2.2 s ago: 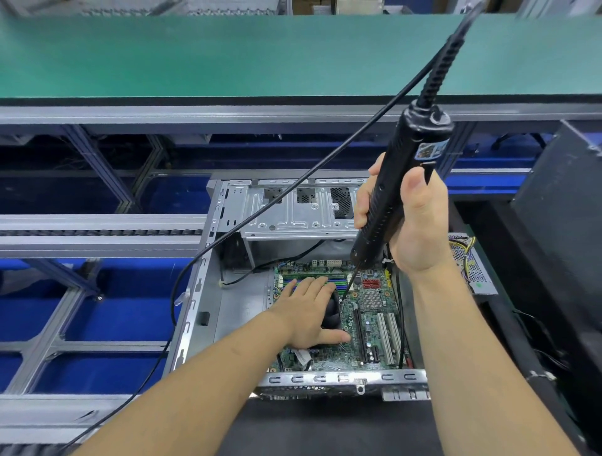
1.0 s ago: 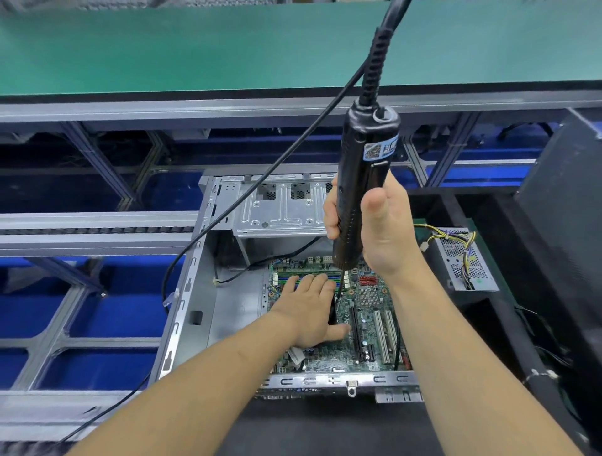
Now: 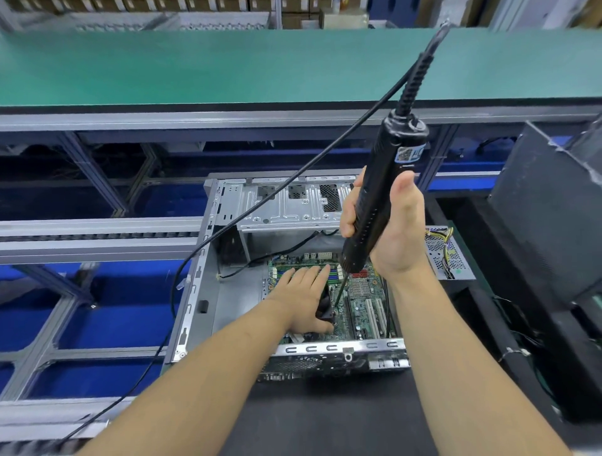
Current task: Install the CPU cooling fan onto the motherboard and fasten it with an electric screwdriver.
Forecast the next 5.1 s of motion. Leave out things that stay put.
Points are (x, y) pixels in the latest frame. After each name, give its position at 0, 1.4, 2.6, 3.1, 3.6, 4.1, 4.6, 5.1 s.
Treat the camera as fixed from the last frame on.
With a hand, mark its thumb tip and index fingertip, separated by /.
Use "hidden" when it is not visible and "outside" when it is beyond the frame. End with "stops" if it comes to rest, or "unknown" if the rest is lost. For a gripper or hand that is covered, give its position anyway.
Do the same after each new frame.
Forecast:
black electric screwdriver: (380, 191) (361, 207) (383, 202) (385, 196) (346, 214) (368, 212) (359, 211) (377, 219)
left hand: (334, 325)/(329, 264) (336, 326)/(328, 270) (332, 324)/(322, 270) stops
right hand: (398, 162)/(351, 183) (366, 200)/(332, 212) (403, 174)/(356, 196) (407, 173)/(354, 194) (346, 203)/(313, 225) (377, 202)/(333, 220) (368, 191)/(328, 216) (385, 207)/(340, 230)

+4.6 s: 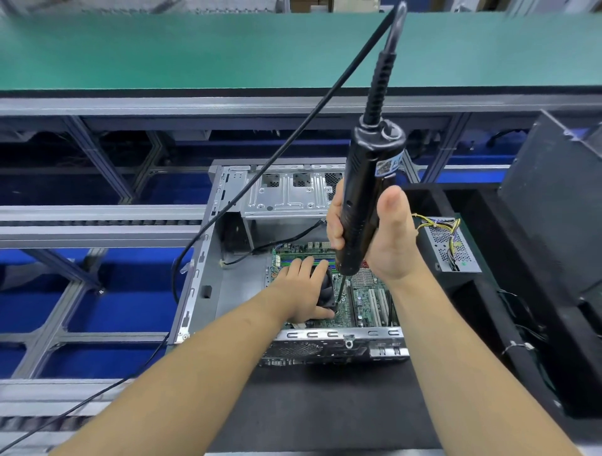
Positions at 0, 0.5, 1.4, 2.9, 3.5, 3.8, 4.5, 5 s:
black electric screwdriver: (364, 196) (382, 204) (383, 169) (284, 195) (268, 195) (263, 196) (281, 179) (386, 164)
left hand: (334, 314)/(323, 263) (336, 313)/(324, 260) (336, 314)/(323, 260) (286, 324)/(275, 265) (283, 317)/(272, 320) (264, 278)/(269, 277) (299, 284)/(293, 263) (339, 314)/(328, 261)
right hand: (373, 174)/(332, 202) (390, 190)/(344, 216) (405, 143)/(338, 181) (280, 167)/(267, 203) (258, 174)/(252, 205) (252, 178)/(247, 214) (286, 156)/(259, 190) (413, 130)/(358, 171)

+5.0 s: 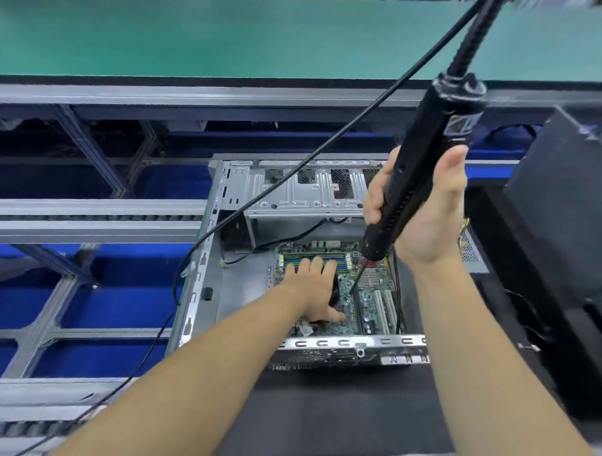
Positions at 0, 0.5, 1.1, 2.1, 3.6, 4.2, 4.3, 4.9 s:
black electric screwdriver: (416, 167) (420, 168) (423, 173) (404, 188) (429, 132) (402, 152) (401, 151) (386, 157)
right hand: (454, 131)/(380, 173) (458, 133)/(386, 175) (461, 141)/(384, 181) (430, 166)/(363, 201) (464, 98)/(386, 146) (430, 117)/(369, 155) (429, 116)/(369, 156) (403, 126)/(352, 168)

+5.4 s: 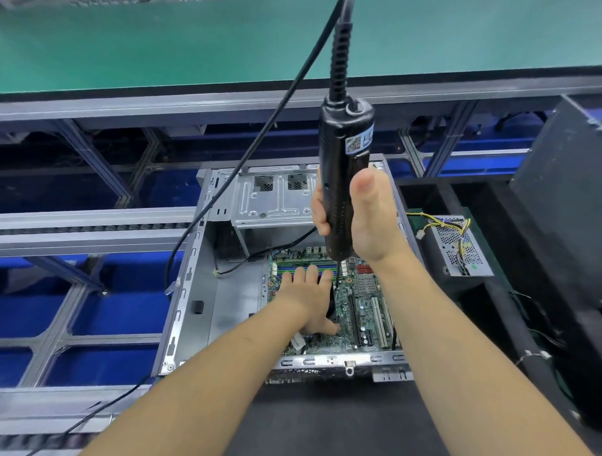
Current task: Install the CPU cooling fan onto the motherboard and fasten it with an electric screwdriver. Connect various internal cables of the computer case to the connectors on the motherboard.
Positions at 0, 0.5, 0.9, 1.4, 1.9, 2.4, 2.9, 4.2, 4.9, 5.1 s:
black electric screwdriver: (341, 176) (328, 171) (357, 129) (278, 146) (131, 226) (185, 253) (57, 319) outside hidden hidden
left hand: (340, 326)/(327, 268) (340, 327)/(327, 269) (352, 315)/(328, 262) (211, 150)/(212, 128) (171, 159)/(188, 145) (166, 142)/(169, 148) (132, 198)/(132, 219) outside (88, 298)/(88, 290) (178, 227)/(180, 216)
right hand: (351, 157)/(315, 192) (302, 164)/(312, 175) (321, 117)/(328, 147) (263, 114)/(282, 113) (166, 171)/(171, 181) (200, 200)/(212, 207) (124, 253)/(116, 250) outside (66, 315)/(55, 328) (221, 233)/(231, 243)

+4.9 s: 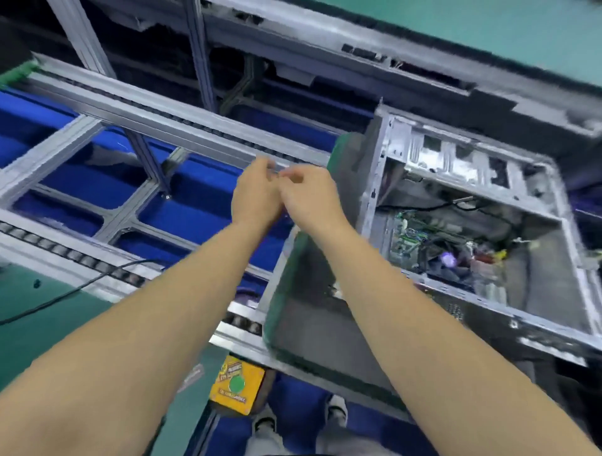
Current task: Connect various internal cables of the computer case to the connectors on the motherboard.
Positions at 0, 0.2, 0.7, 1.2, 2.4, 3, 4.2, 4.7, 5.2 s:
fan cable with small connector: hidden hidden (415, 227) (426, 222) (404, 227) (399, 240) (399, 242) stops
left hand: (281, 182)/(279, 175) (381, 150)/(377, 142) (397, 179)/(398, 166) (415, 209)/(415, 212) (409, 152)/(415, 144) (402, 155)/(397, 150) stops
right hand: (282, 185)/(271, 192) (415, 170)/(410, 184) (412, 229)/(409, 231) (428, 232)/(421, 224) (413, 223)/(408, 228) (406, 237)/(400, 241) (409, 246)/(415, 247) (407, 243)/(405, 245) (412, 244)/(409, 247)

